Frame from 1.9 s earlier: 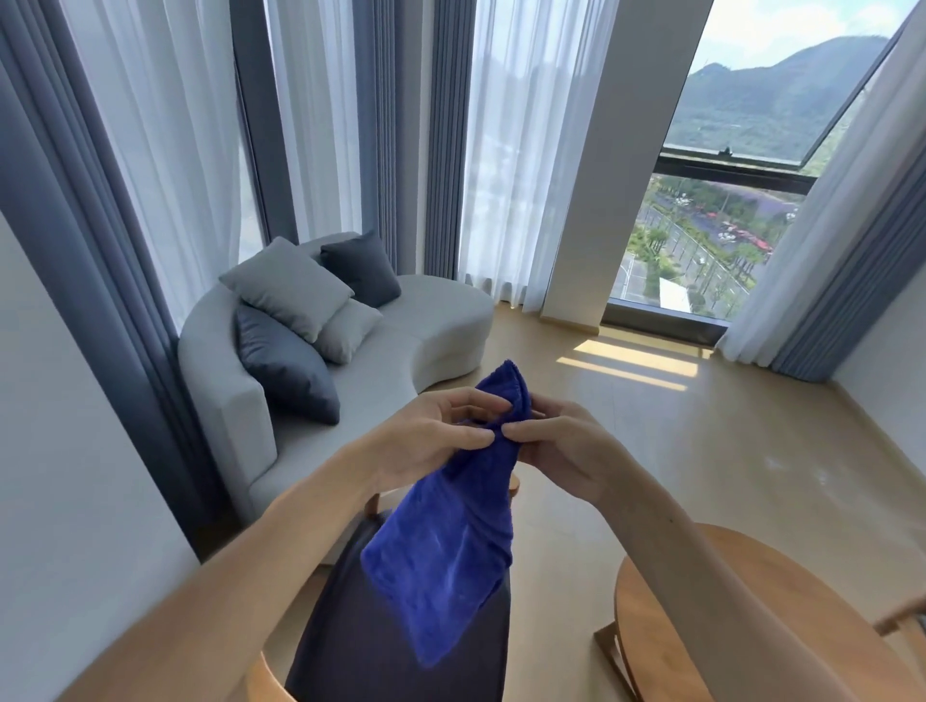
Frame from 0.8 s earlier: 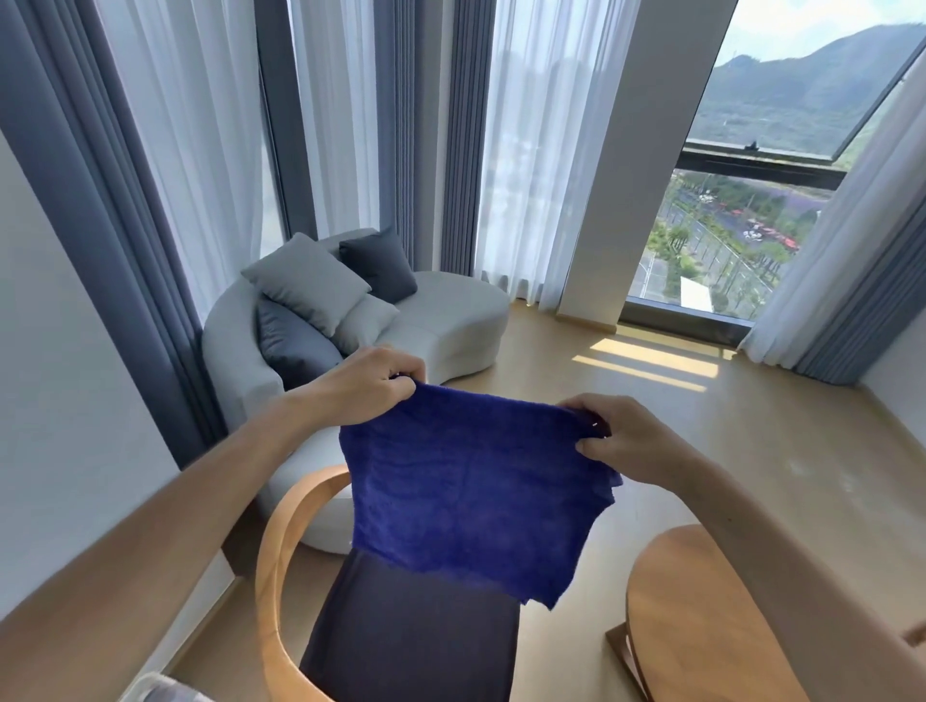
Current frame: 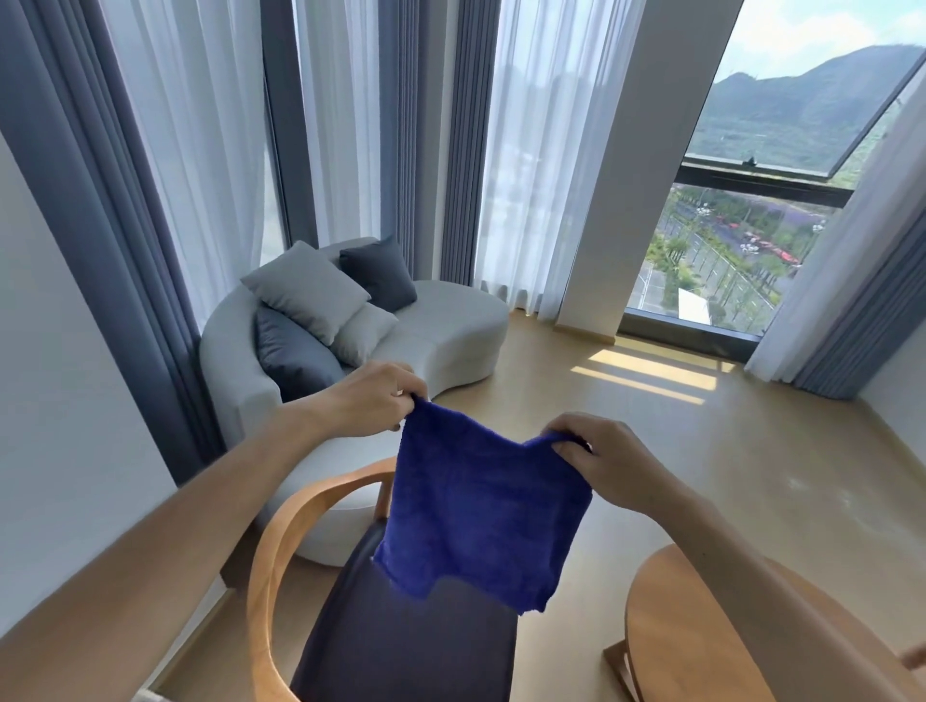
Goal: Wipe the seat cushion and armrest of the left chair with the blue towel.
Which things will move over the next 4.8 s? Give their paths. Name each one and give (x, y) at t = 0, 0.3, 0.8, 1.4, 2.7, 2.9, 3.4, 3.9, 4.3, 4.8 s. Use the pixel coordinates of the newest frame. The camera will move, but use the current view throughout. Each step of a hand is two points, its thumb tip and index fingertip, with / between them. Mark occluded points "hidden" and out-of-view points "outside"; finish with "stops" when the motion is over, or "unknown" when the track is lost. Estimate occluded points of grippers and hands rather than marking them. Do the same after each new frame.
blue towel: (480, 507) (456, 507) (477, 523) (488, 506) (500, 470) (500, 468) (490, 481) (483, 497) (488, 450) (488, 464)
left hand: (402, 396)/(421, 415) (455, 374)/(416, 398) (462, 427)/(460, 430) (427, 412)/(448, 435) (455, 386)/(456, 387) (454, 361)/(451, 362) (445, 395)/(449, 377) (436, 402)/(450, 375) (445, 414)/(451, 370) (444, 417)/(450, 385)
right hand: (560, 434)/(534, 444) (524, 428)/(500, 430) (500, 440)/(487, 441) (523, 426)/(518, 433) (560, 394)/(555, 400) (535, 423)/(537, 387) (546, 410)/(553, 394) (552, 422)/(539, 400) (546, 440)/(548, 389) (539, 428)/(537, 406)

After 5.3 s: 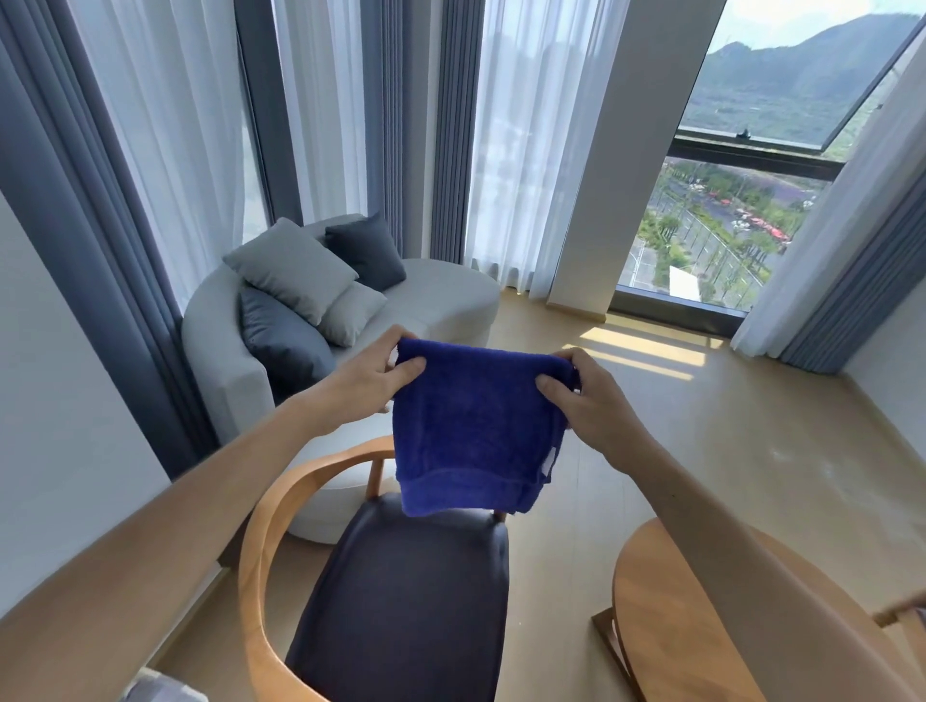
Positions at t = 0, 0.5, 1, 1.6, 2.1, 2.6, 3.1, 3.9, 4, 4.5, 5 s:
blue towel: (476, 424) (473, 434) (470, 442) (478, 460) (469, 584) (439, 584) (427, 571) (429, 542) (441, 512) (378, 512) (499, 545)
left hand: (423, 357)/(425, 358) (424, 418)/(428, 352) (427, 391)/(432, 372) (434, 433)/(430, 417) (423, 559)/(418, 544) (406, 555)/(406, 541) (369, 555)/(370, 544) (379, 578)/(372, 560) (380, 572)/(372, 558) stops
right hand: (542, 374)/(538, 362) (533, 431)/(537, 369) (517, 439)/(525, 384) (530, 444)/(530, 423) (507, 565)/(509, 545) (472, 582)/(476, 566) (453, 568)/(462, 550) (438, 546)/(426, 530) (440, 517)/(438, 499) (390, 516)/(379, 512) (504, 549)/(502, 530)

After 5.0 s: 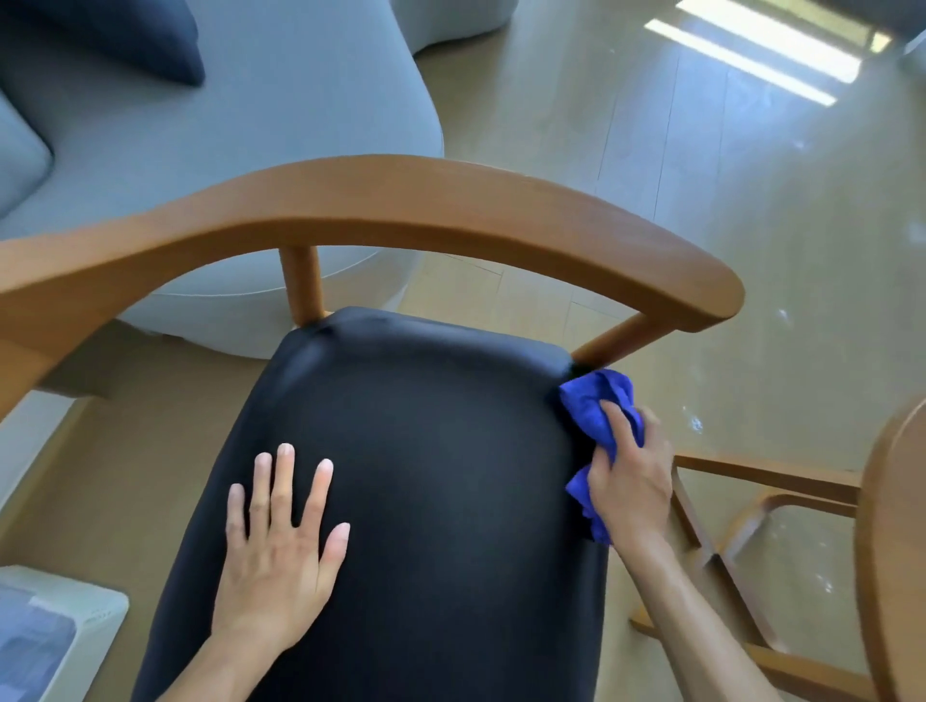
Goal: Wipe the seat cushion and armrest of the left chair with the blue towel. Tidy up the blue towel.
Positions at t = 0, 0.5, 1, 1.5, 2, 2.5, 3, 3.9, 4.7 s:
blue towel: (596, 437) (274, 420) (505, 465) (337, 529) (526, 596) (500, 640) outside outside hidden
left hand: (338, 514)/(310, 465) (262, 548)/(247, 519) (260, 608)/(242, 539) (188, 553)/(199, 505) (289, 585)/(257, 516) (216, 576)/(246, 524) (217, 592)/(245, 535) (180, 583)/(211, 539) unknown
right hand: (608, 448)/(606, 408) (272, 457)/(247, 422) (528, 493)/(502, 451) (302, 569)/(298, 515) (565, 610)/(518, 598) (496, 677)/(486, 623) outside outside unknown

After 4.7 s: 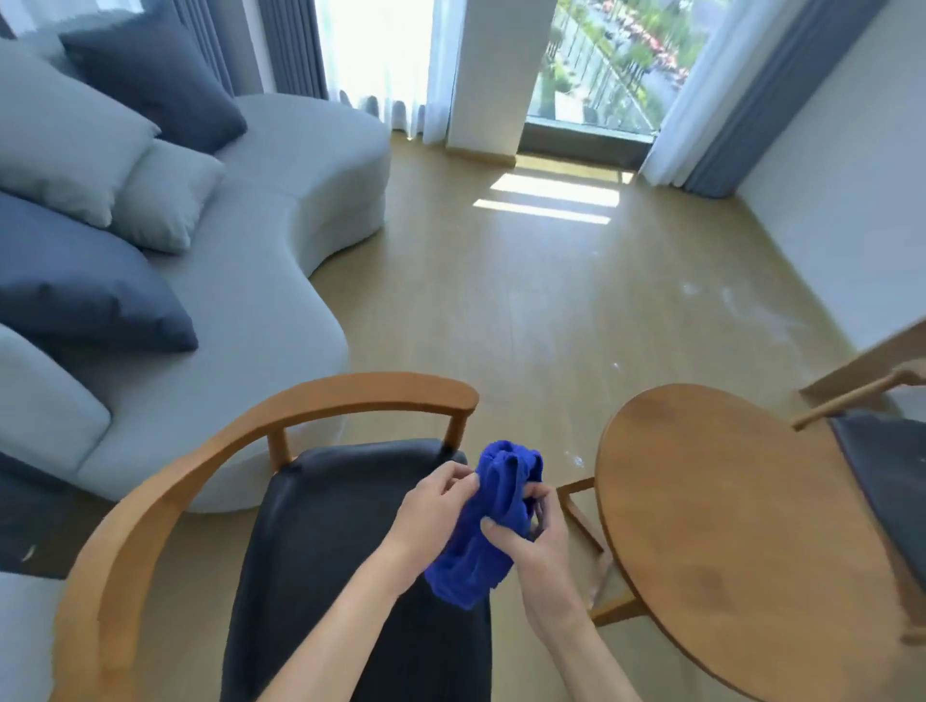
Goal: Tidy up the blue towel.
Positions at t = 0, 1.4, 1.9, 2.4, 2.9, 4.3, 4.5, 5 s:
blue towel: (485, 524) outside outside outside outside outside outside outside
left hand: (472, 476)/(488, 484) outside outside outside outside outside outside outside
right hand: (478, 526)/(504, 497) outside outside outside outside outside outside outside

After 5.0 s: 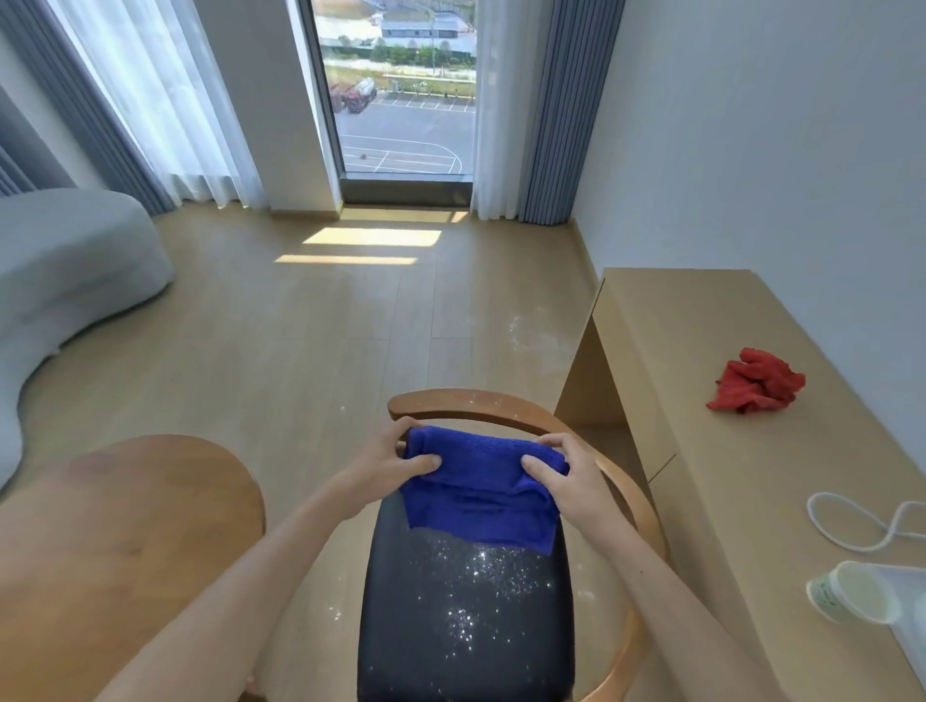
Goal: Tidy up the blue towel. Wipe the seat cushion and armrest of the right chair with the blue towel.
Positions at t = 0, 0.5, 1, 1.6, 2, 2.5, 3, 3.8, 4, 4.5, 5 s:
blue towel: (482, 488) (470, 545) (488, 495) (487, 498) (489, 495) (419, 471) (528, 488) (514, 534) (563, 559) (428, 563) (502, 603)
left hand: (438, 458)/(433, 442) (440, 514)/(432, 503) (471, 452)/(464, 447) (412, 504)/(407, 484) (405, 503)/(402, 479) (403, 517)/(391, 498) (405, 510)/(394, 493) (386, 509)/(393, 488) (385, 518)/(391, 494) (376, 524)/(389, 507) (393, 528)/(389, 504)
right hand: (522, 453)/(530, 446) (499, 552)/(510, 536) (509, 513)/(518, 513) (469, 504)/(484, 479) (487, 505)/(487, 481) (419, 477)/(411, 467) (527, 492)/(526, 475) (520, 539)/(506, 527) (563, 559)/(565, 538) (419, 576)/(413, 551) (507, 602)/(496, 605)

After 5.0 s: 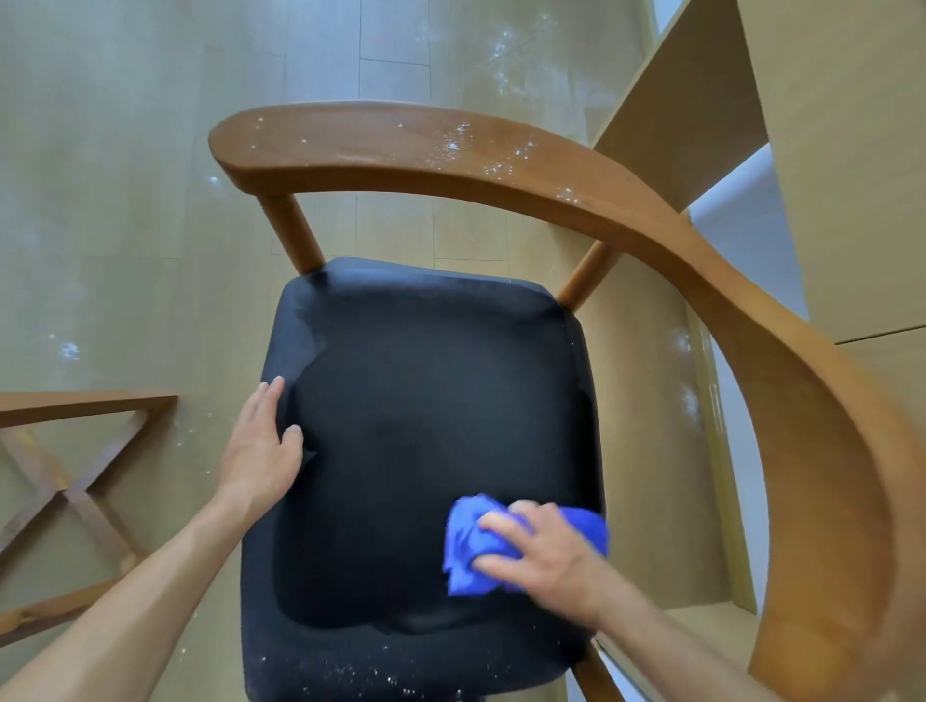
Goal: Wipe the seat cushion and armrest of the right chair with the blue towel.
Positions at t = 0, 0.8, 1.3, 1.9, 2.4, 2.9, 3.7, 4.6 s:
blue towel: (499, 544) (313, 574) (581, 520) (313, 644) (499, 641) (583, 480) (436, 492) (483, 496)
left hand: (286, 424)/(276, 375) (253, 436)/(259, 377) (273, 450)/(268, 392) (279, 502)/(279, 465) (298, 516)/(288, 467) (292, 535)/(282, 468) (429, 498)/(408, 455) (455, 519)/(450, 449)
right hand: (508, 541)/(488, 549) (313, 581)/(289, 574) (590, 554)/(566, 517) outside/(278, 671) outside (575, 471)/(572, 437) (454, 472)/(458, 429) (519, 476)/(542, 387)

